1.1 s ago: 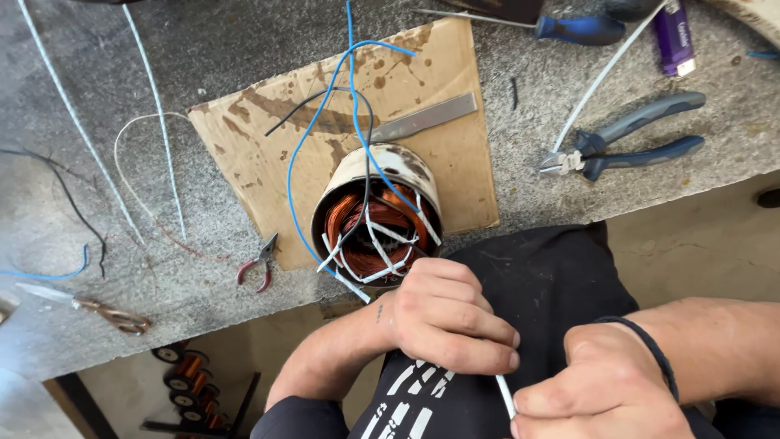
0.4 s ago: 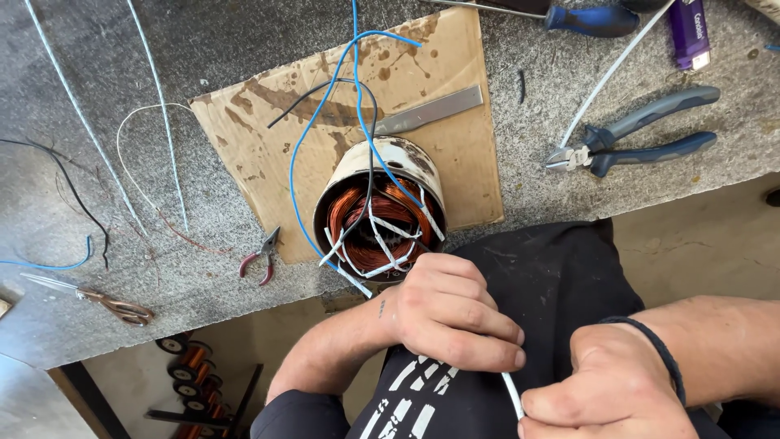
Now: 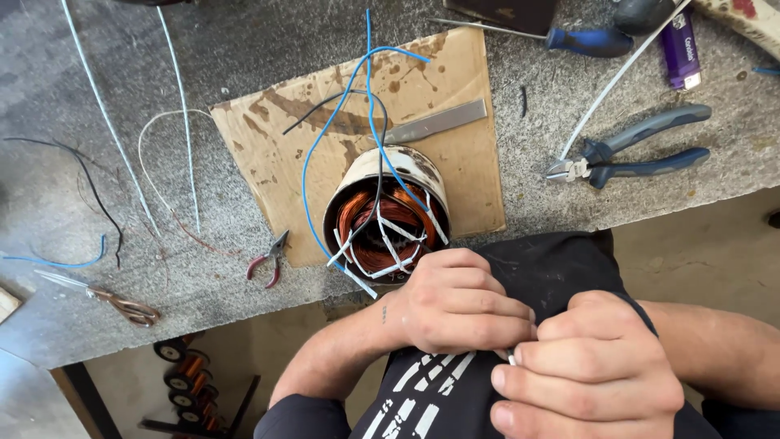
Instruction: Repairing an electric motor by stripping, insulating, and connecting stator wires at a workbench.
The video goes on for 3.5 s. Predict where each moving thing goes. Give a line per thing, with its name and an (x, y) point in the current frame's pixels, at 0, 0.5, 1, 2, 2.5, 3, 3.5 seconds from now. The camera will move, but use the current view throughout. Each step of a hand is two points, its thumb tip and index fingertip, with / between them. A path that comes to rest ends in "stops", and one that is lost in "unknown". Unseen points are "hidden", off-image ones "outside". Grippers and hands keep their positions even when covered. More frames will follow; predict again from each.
black wire with white insulating sleeve: (512, 360) (510, 352) (524, 394) (521, 393) (516, 393) (522, 374) (541, 242)
left hand: (507, 345)/(530, 331) (499, 329)/(522, 326) (489, 328)/(499, 314) (490, 325)/(503, 300) (482, 312)/(501, 275) (488, 314)/(512, 294) (489, 272)/(498, 255)
right hand: (522, 407)/(503, 409) (508, 413)/(500, 392) (501, 378)/(488, 355) (497, 371)/(483, 351) (487, 354)/(493, 340) outside/(552, 428) (579, 257)/(577, 214)

